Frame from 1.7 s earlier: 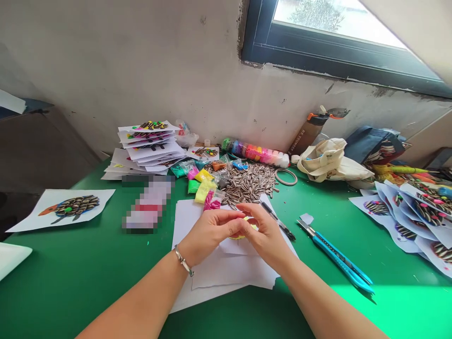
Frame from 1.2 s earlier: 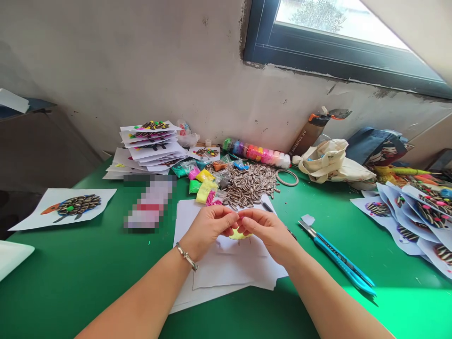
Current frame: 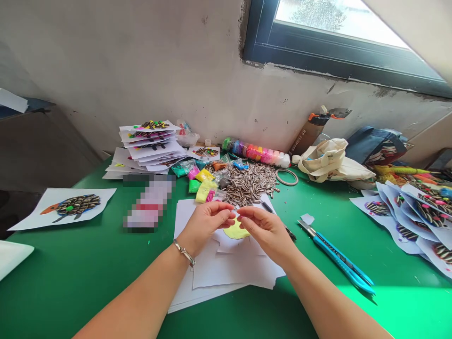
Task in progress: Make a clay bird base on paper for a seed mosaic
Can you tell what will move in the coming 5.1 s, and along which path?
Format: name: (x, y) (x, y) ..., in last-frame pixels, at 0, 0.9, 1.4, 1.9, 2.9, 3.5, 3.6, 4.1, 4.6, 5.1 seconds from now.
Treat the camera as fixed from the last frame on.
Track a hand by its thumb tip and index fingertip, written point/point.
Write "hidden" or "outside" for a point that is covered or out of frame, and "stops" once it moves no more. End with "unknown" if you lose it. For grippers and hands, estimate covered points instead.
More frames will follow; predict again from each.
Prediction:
small magenta clay piece: (237, 216) (234, 220) (235, 225) (233, 227) (231, 219) (222, 232) stops
left hand: (236, 210)/(234, 209) (241, 207)/(242, 211) (243, 219)/(238, 222) (227, 205)/(224, 213) (218, 211)/(215, 223) stops
right hand: (242, 219)/(236, 214) (237, 221)/(230, 222) (238, 220)/(237, 222) (236, 223)/(232, 228) (234, 218)/(231, 222) (227, 229)/(222, 230) (227, 229)/(222, 230) (226, 228)/(223, 230) (232, 231)/(221, 231) (232, 236)/(221, 236)

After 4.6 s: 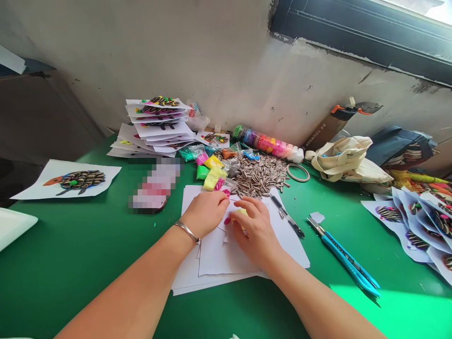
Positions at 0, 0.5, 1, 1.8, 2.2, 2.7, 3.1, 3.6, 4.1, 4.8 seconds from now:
right hand: (239, 221)/(229, 220) (240, 226)/(228, 225) (238, 228)/(227, 229) (234, 229)/(228, 224) (231, 233)/(227, 224) (231, 240)/(226, 223) (237, 237)/(232, 219) (231, 245)/(225, 226) (232, 244)/(227, 226) (231, 237)/(227, 219)

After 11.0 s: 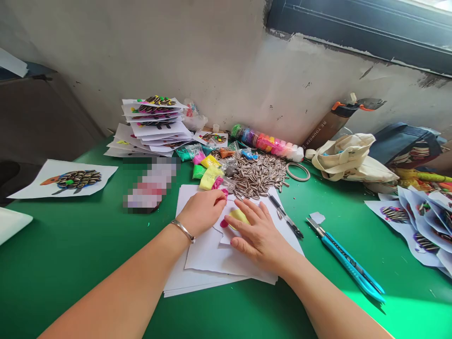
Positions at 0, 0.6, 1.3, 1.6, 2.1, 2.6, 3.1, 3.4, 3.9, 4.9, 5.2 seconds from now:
left hand: (224, 200)/(225, 206) (222, 200)/(226, 204) (223, 200)/(225, 205) (221, 199)/(225, 204) (221, 200)/(225, 206) (222, 200)/(225, 205) (223, 206)/(227, 207) (226, 210)/(231, 210) (226, 213)/(230, 211) stops
right hand: (232, 241)/(225, 220) (230, 240)/(223, 221) (228, 245)/(224, 226) (229, 244)/(224, 224) (226, 248)/(221, 227) (229, 254)/(222, 232) (235, 252)/(228, 227) (237, 250)/(228, 225) (237, 253)/(229, 222) (238, 246)/(230, 222) (238, 245)/(231, 223)

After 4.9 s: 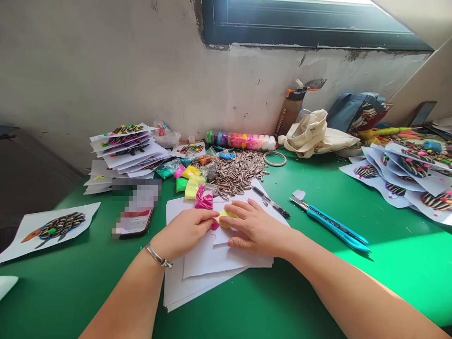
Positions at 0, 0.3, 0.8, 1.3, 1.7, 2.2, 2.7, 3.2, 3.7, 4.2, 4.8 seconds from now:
black pen: (271, 202) (271, 202) (271, 202) (271, 202) (271, 202) (265, 197) (262, 195) (269, 201) stops
left hand: (215, 220)/(222, 217) (214, 219)/(220, 215) (211, 217)/(219, 213) (221, 217)/(218, 230) (217, 214)/(216, 224) (212, 203)/(209, 217) (208, 205)/(213, 207) (209, 215)/(214, 217) (208, 216)/(208, 227) (207, 215)/(215, 220) (207, 214)/(215, 221)
right hand: (229, 244)/(219, 224) (228, 243)/(220, 224) (223, 220)/(219, 211) (221, 214)/(222, 215) (248, 196)/(245, 193) (267, 195)/(268, 204) (269, 202)/(270, 209) (244, 207)/(239, 213) (224, 206)/(218, 211) (217, 214)/(214, 222) (218, 212)/(214, 219)

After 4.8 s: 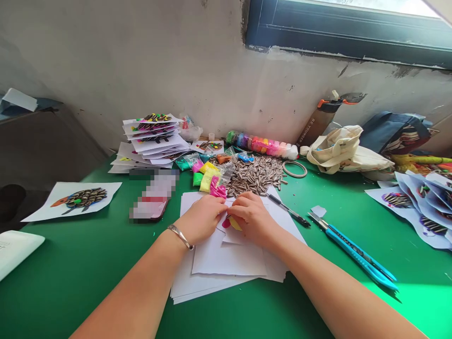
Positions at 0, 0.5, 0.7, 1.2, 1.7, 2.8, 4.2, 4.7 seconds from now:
right hand: (232, 212)/(227, 218) (232, 216)/(230, 224) (233, 214)/(230, 220) (231, 214)/(228, 223) (228, 218)/(223, 224) (226, 221)/(224, 226) (236, 220)/(231, 227) (236, 219)/(232, 227)

